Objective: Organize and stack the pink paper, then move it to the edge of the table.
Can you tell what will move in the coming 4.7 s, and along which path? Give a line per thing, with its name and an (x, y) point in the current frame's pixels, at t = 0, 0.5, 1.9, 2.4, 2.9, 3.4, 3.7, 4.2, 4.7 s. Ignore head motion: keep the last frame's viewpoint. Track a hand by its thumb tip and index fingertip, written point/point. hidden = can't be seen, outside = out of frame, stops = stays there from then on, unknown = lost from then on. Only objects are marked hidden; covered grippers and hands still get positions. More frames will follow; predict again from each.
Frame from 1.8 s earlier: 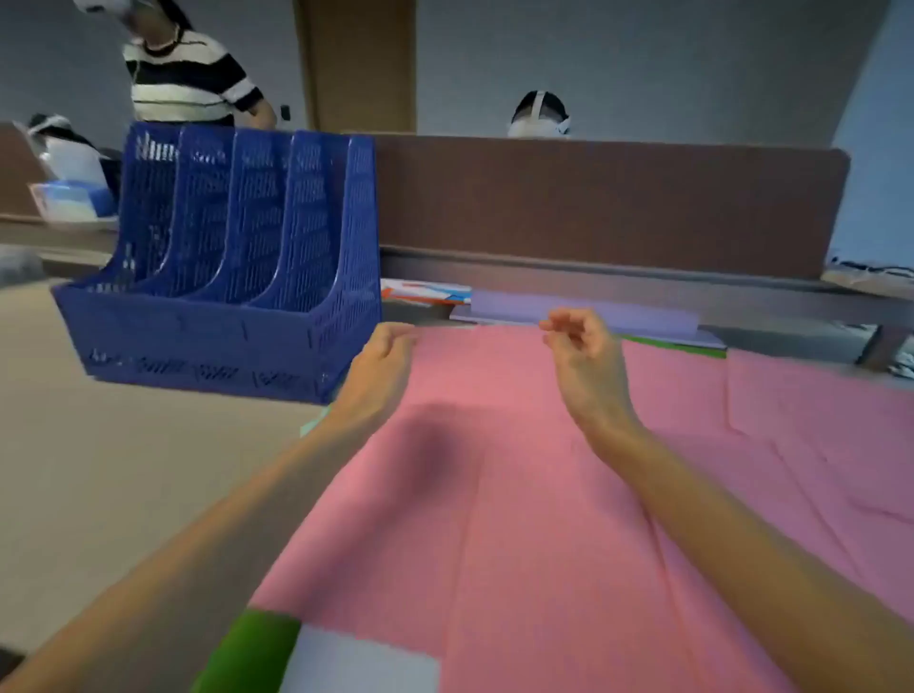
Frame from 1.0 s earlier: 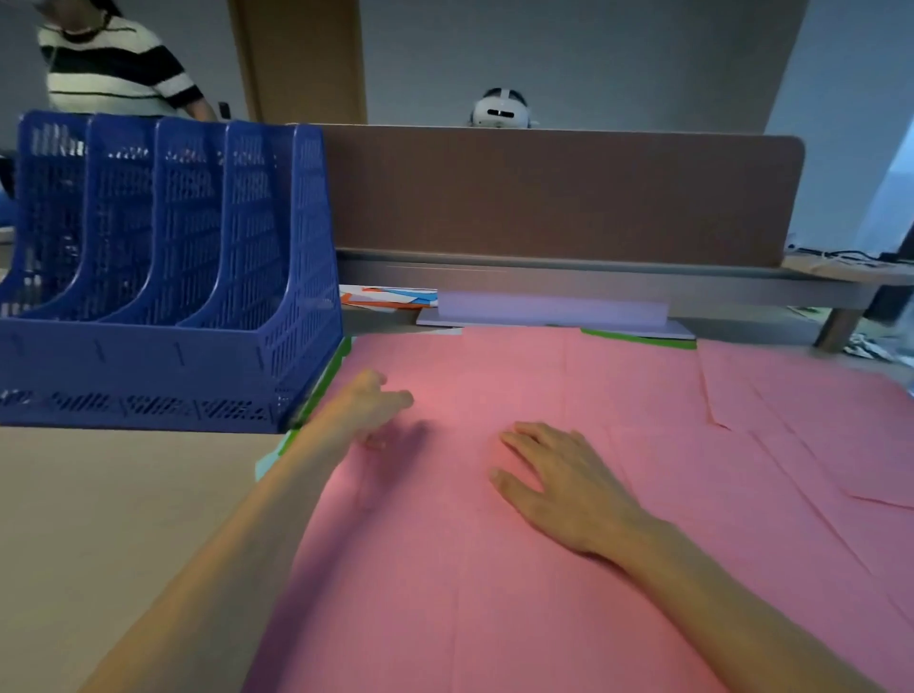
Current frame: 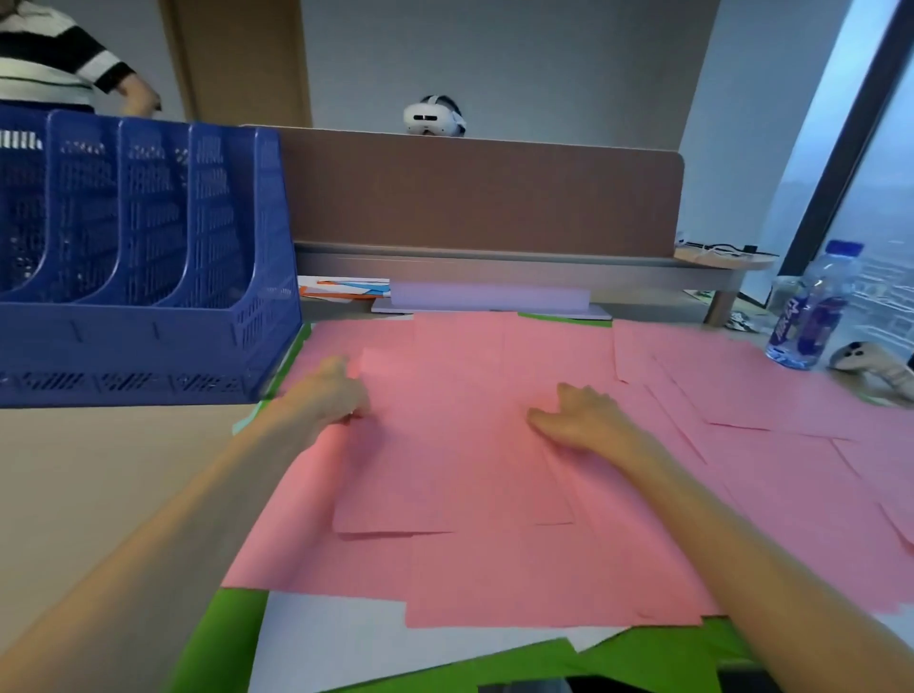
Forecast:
stack of pink paper: (457, 457) (460, 459) (439, 476) (392, 470) (434, 390) (424, 387) (412, 395) (410, 400) (444, 402)
left hand: (359, 412)/(363, 370) (353, 405)/(327, 372) (313, 411)/(286, 378) (332, 405)/(323, 366) (326, 362)/(306, 349) (330, 342)/(310, 335) (327, 349)/(301, 336) (346, 358)/(329, 349) (375, 358)/(363, 347)
right hand: (528, 414)/(560, 404) (544, 382)/(556, 370) (497, 393)/(507, 397) (459, 383)/(471, 379) (490, 357)/(480, 345) (476, 351)/(490, 351) (452, 345)/(464, 347) (477, 336)/(492, 335) (490, 351)/(508, 358)

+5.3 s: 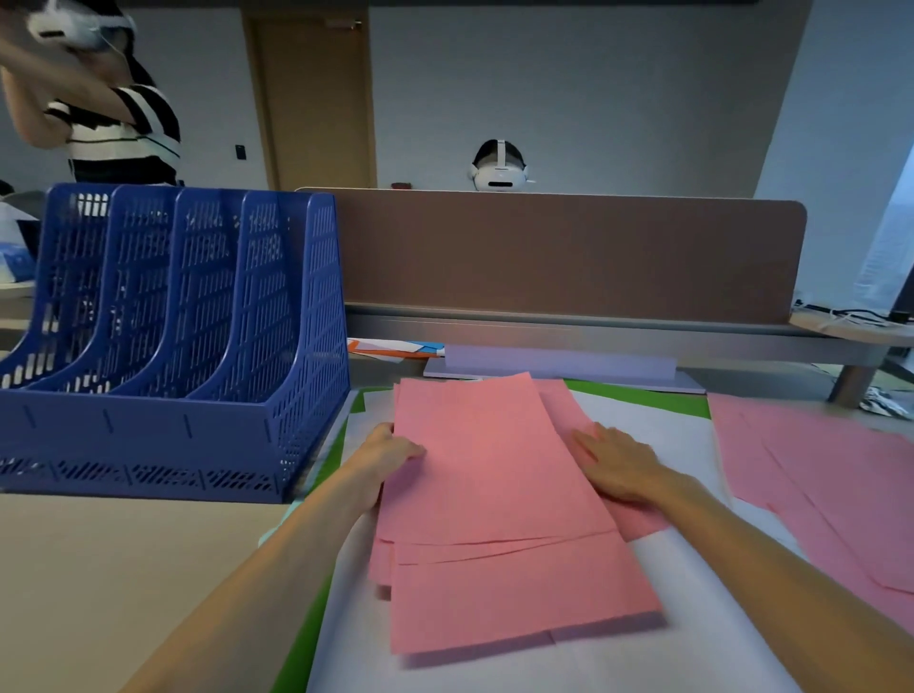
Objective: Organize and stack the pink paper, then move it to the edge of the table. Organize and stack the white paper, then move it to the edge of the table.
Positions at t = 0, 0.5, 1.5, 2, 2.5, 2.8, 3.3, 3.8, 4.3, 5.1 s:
stack of pink paper: (500, 500) (491, 494) (467, 343) (459, 409) (457, 414) (97, 442) outside outside outside hidden
left hand: (420, 450)/(406, 436) (415, 449)/(402, 431) (392, 312)/(384, 274) (380, 375)/(374, 357) (364, 444)/(364, 444) (52, 475)/(43, 486) outside outside outside (824, 530)/(787, 515)
right hand: (556, 452)/(569, 431) (552, 441)/(594, 434) (523, 318)/(527, 314) (538, 358)/(543, 357) (536, 419)/(543, 432) (310, 373)/(307, 379) outside outside (77, 505)/(85, 466) outside

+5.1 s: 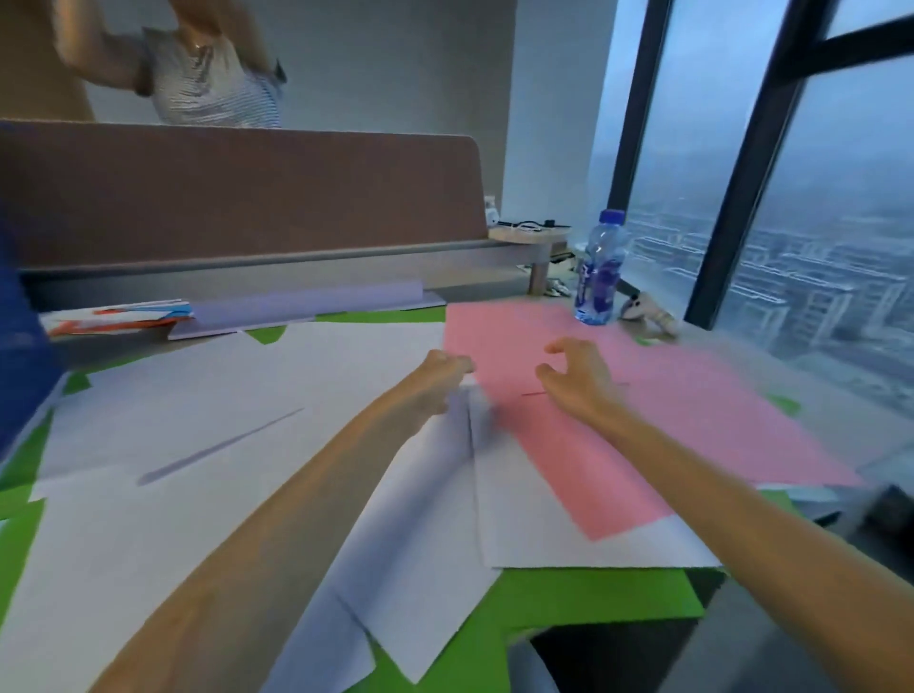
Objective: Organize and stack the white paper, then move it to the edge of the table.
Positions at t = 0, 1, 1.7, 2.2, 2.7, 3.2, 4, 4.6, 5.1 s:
stack of pink paper: (628, 400) (593, 406) (585, 412) (591, 410) (581, 416) (551, 420) (449, 392) (402, 388) (391, 408)
left hand: (476, 365)/(464, 365) (466, 337)/(444, 337) (461, 353)/(458, 353) (463, 345)/(463, 343) (461, 355)/(459, 340) (418, 392)/(417, 382) (286, 424)/(282, 415) (305, 416)/(311, 402) (281, 425)/(293, 404)
right hand: (540, 370)/(545, 353) (579, 367)/(589, 356) (603, 370)/(645, 381) (602, 371)/(655, 367) (625, 364)/(640, 359) (606, 375)/(605, 366) (516, 360)/(522, 352) (485, 351)/(483, 342) (482, 381)/(470, 376)

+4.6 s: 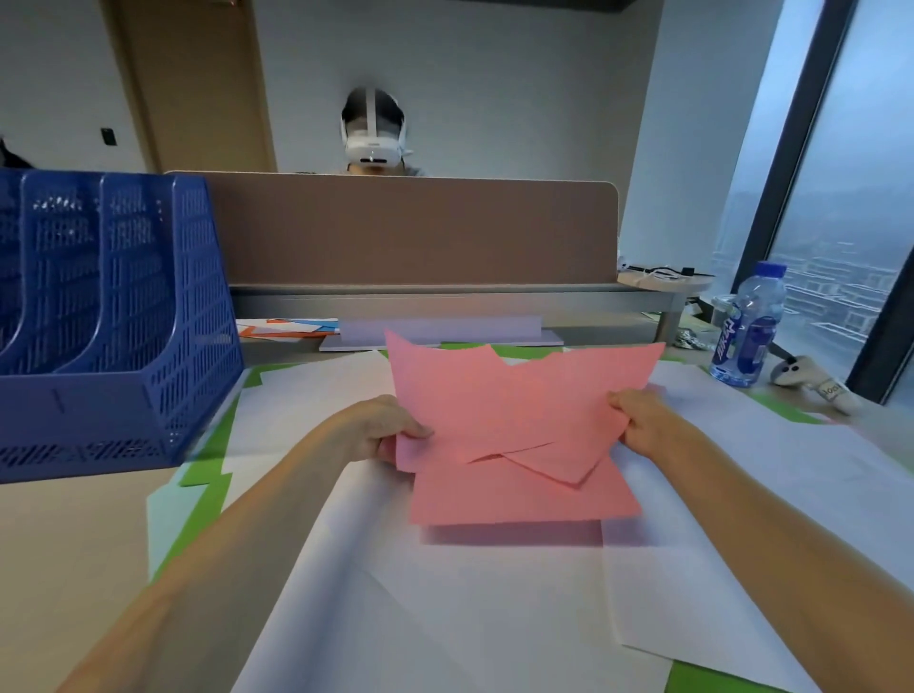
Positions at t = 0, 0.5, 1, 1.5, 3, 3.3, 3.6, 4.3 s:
stack of pink paper: (521, 429) (510, 448) (493, 436) (466, 338) (154, 340) outside outside outside
left hand: (427, 440)/(431, 427) (405, 445)/(415, 427) (438, 421)/(447, 381) (405, 326)/(404, 311) outside outside outside outside
right hand: (606, 401)/(606, 391) (601, 432)/(588, 425) (531, 384)/(532, 394) (514, 313)/(524, 295) (173, 298)/(195, 286) outside outside outside

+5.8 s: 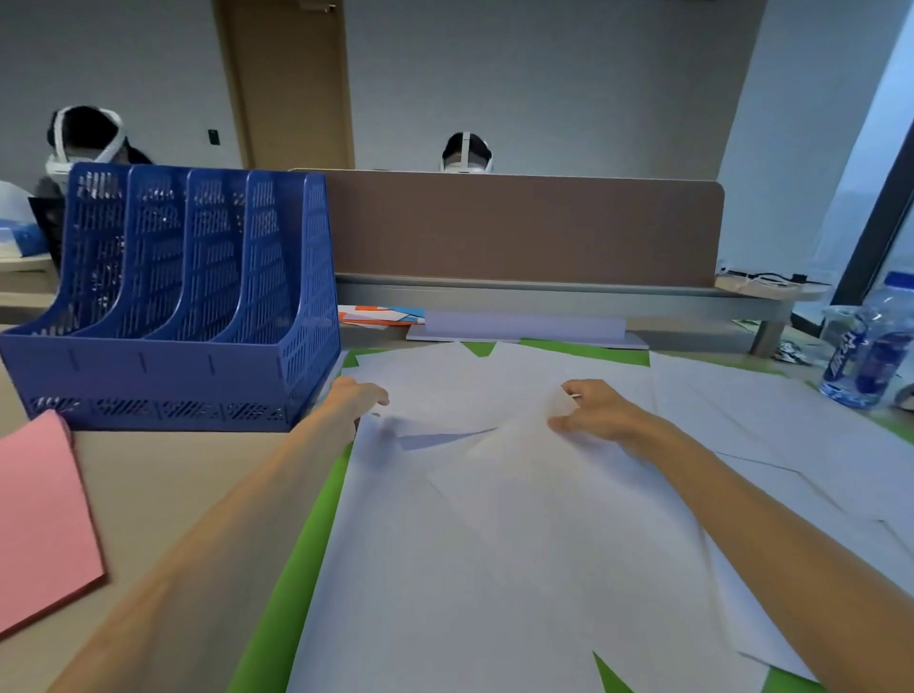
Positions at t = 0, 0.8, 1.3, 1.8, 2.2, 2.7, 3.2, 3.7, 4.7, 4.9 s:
stack of white paper: (500, 493) (459, 427) (485, 474) (488, 547) (477, 446) (521, 432) (522, 431) (517, 418) (436, 455) (410, 448)
left hand: (387, 405)/(356, 395) (376, 383)/(391, 354) (382, 408)/(391, 404) (405, 450)/(376, 429) (410, 377)/(407, 377) (416, 375)/(389, 363) (428, 374)/(392, 365) (409, 363)/(384, 358) (377, 423)/(355, 432) (344, 433)/(330, 436)
right hand: (552, 423)/(555, 410) (497, 359)/(504, 353) (513, 392)/(530, 368) (522, 431)/(533, 406) (518, 400)/(514, 398) (556, 382)/(562, 382) (556, 380)/(561, 381) (562, 371)/(569, 372) (488, 391)/(503, 381) (507, 406)/(533, 387)

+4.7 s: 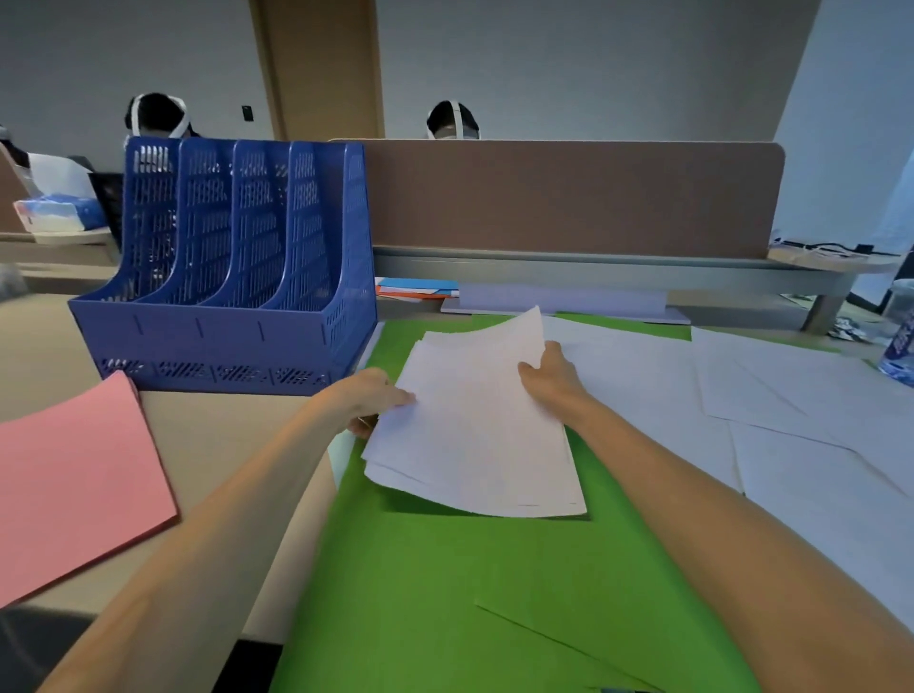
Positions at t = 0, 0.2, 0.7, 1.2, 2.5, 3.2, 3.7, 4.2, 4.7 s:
stack of white paper: (474, 421) (451, 413) (454, 418) (460, 418) (470, 406) (462, 408) (456, 373) (460, 245) (451, 295)
left hand: (416, 389)/(395, 398) (385, 399)/(372, 401) (387, 395)/(377, 396) (408, 369)/(380, 373) (430, 395)/(368, 372) (398, 369)/(375, 365) (412, 345)/(402, 307) (379, 224)/(366, 206) (367, 207)/(355, 193)
right hand: (525, 362)/(540, 353) (543, 377)/(570, 360) (570, 367)/(579, 365) (488, 381)/(503, 379) (582, 369)/(588, 363) (478, 313)/(464, 355) (482, 349)/(515, 339) (511, 226)/(522, 216) (515, 223)/(530, 209)

